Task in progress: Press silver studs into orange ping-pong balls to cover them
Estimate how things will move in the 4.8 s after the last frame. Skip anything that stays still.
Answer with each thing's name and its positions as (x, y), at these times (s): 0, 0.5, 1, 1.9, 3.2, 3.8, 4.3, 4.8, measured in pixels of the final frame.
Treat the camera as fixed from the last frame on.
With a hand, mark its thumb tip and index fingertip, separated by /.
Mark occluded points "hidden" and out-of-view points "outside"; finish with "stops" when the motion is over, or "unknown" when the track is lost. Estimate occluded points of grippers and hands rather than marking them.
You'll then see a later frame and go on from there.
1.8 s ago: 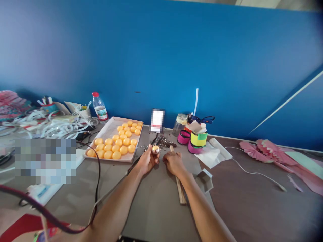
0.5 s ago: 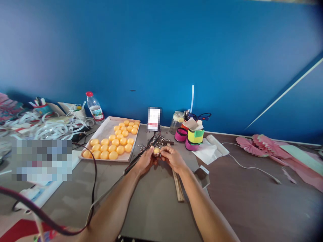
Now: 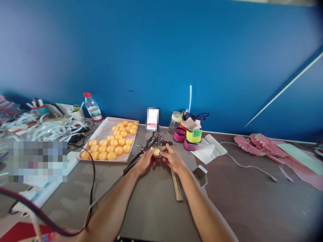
studded orange ping-pong ball: (157, 153) (152, 147) (148, 145) (145, 144) (148, 146) (151, 147) (154, 148) (155, 149)
flat wooden stick: (175, 177) (174, 174) (172, 170) (172, 171) (172, 176) stops
right hand: (160, 151)/(164, 151) (167, 154)/(169, 147) (164, 149)/(163, 148) (160, 153)/(159, 152) (159, 156)/(157, 159) (162, 148)/(162, 147) (160, 150)/(161, 148) (159, 150)/(159, 151)

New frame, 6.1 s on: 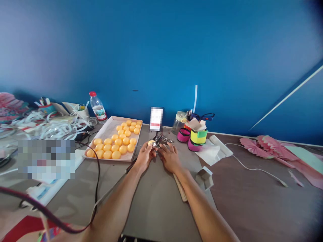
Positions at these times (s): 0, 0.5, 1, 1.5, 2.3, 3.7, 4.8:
studded orange ping-pong ball: (152, 144) (152, 144) (153, 144) (156, 146) (156, 145) (159, 148) (160, 150)
left hand: (153, 144)/(153, 143) (153, 144)/(153, 143) (154, 145)/(155, 144) (157, 147)/(157, 144) (153, 144)/(157, 145) (158, 149)/(161, 147) (163, 152)/(163, 149)
right hand: (163, 156)/(157, 149) (162, 156)/(159, 156) (162, 156)/(160, 157) (166, 151)/(163, 152) (161, 151)/(161, 153) (167, 148)/(168, 147) (164, 152)/(166, 153)

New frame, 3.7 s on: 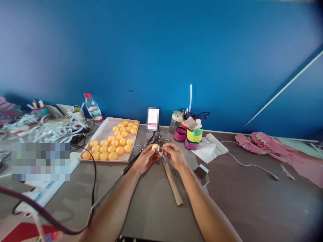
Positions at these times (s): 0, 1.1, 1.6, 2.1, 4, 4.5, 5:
studded orange ping-pong ball: (156, 148) (158, 150) (157, 150) (150, 144) (156, 150) (156, 150) (148, 145)
pile of silver studs: (159, 140) (159, 140) (159, 140) (159, 140) (159, 140) (153, 145) (155, 152)
left hand: (155, 148)/(158, 147) (160, 152)/(160, 149) (159, 151)/(161, 151) (148, 144)/(151, 144) (155, 150)/(158, 147) (156, 153)/(157, 147) (146, 146)/(149, 144)
right hand: (164, 148)/(165, 147) (161, 152)/(163, 153) (161, 150)/(164, 152) (159, 155)/(159, 147) (168, 147)/(165, 142) (152, 140)/(157, 139) (152, 157)/(149, 151)

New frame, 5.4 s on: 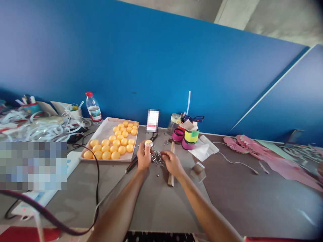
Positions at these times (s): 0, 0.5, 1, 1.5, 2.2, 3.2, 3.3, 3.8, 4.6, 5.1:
studded orange ping-pong ball: (148, 144) (150, 144) (151, 144) (152, 146) (158, 145) (161, 147) (161, 147) (162, 150) (159, 146) (157, 145)
left hand: (148, 143)/(150, 143) (149, 144)/(152, 144) (151, 144)/(153, 144) (151, 144)/(153, 144) (157, 144)/(158, 145) (160, 147)/(162, 146) (161, 147)/(162, 146) (162, 149)/(160, 148) (158, 145)/(159, 146) (155, 144)/(157, 145)
right hand: (163, 155)/(159, 154) (170, 164)/(166, 163) (169, 165)/(165, 162) (164, 161)/(162, 161) (168, 149)/(168, 150) (165, 151)/(165, 152) (165, 151)/(164, 153) (165, 152)/(165, 154) (165, 156)/(163, 158) (165, 158)/(163, 160)

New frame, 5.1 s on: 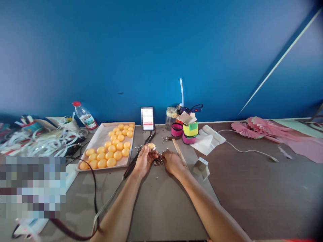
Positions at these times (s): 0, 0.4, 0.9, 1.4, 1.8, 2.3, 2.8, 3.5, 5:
studded orange ping-pong ball: (151, 147) (154, 148) (156, 149) (157, 150) (158, 152) (153, 147) (147, 145) (144, 144) (141, 150)
flat wooden stick: (182, 158) (182, 158) (182, 158) (182, 158) (182, 158) (182, 164) (177, 162) (173, 166) (173, 166)
left hand: (149, 146)/(152, 146) (151, 146)/(154, 146) (153, 148)/(158, 148) (155, 148)/(160, 148) (157, 151)/(159, 149) (151, 147)/(154, 143) (146, 146)/(148, 140) (141, 144)/(144, 141) (134, 142)/(143, 146)
right hand: (164, 158)/(162, 160) (163, 152)/(162, 154) (162, 151)/(163, 150) (160, 152)/(162, 154) (160, 153)/(163, 152) (176, 151)/(176, 144) (171, 146)/(168, 144) (164, 153)/(162, 153) (163, 155)/(160, 153)

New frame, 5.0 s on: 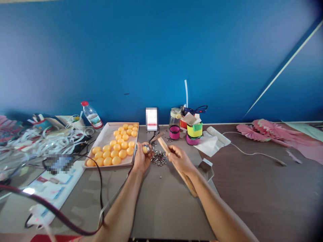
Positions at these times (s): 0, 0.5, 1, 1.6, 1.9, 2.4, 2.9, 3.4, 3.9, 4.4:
studded orange ping-pong ball: (146, 149) (148, 151) (146, 149) (147, 150) (146, 149) (146, 149) (148, 146) (148, 145) (150, 146) (156, 148)
flat wooden stick: (177, 166) (175, 169) (178, 165) (179, 167) (179, 167) (177, 168) (184, 168) (182, 169) stops
left hand: (139, 141)/(147, 145) (141, 142)/(148, 146) (141, 141)/(148, 146) (141, 141)/(147, 145) (138, 141)/(146, 146) (139, 142)/(147, 146) (146, 144)/(147, 141) (146, 142)/(149, 142) (148, 143)/(151, 142) (154, 148)/(157, 143)
right hand: (167, 154)/(164, 153) (166, 156)/(163, 155) (169, 154)/(165, 152) (170, 155)/(166, 152) (169, 155)/(166, 154) (168, 157)/(165, 155) (176, 154)/(173, 151) (172, 153)/(168, 148) (170, 154)/(167, 155) (167, 151)/(165, 151)

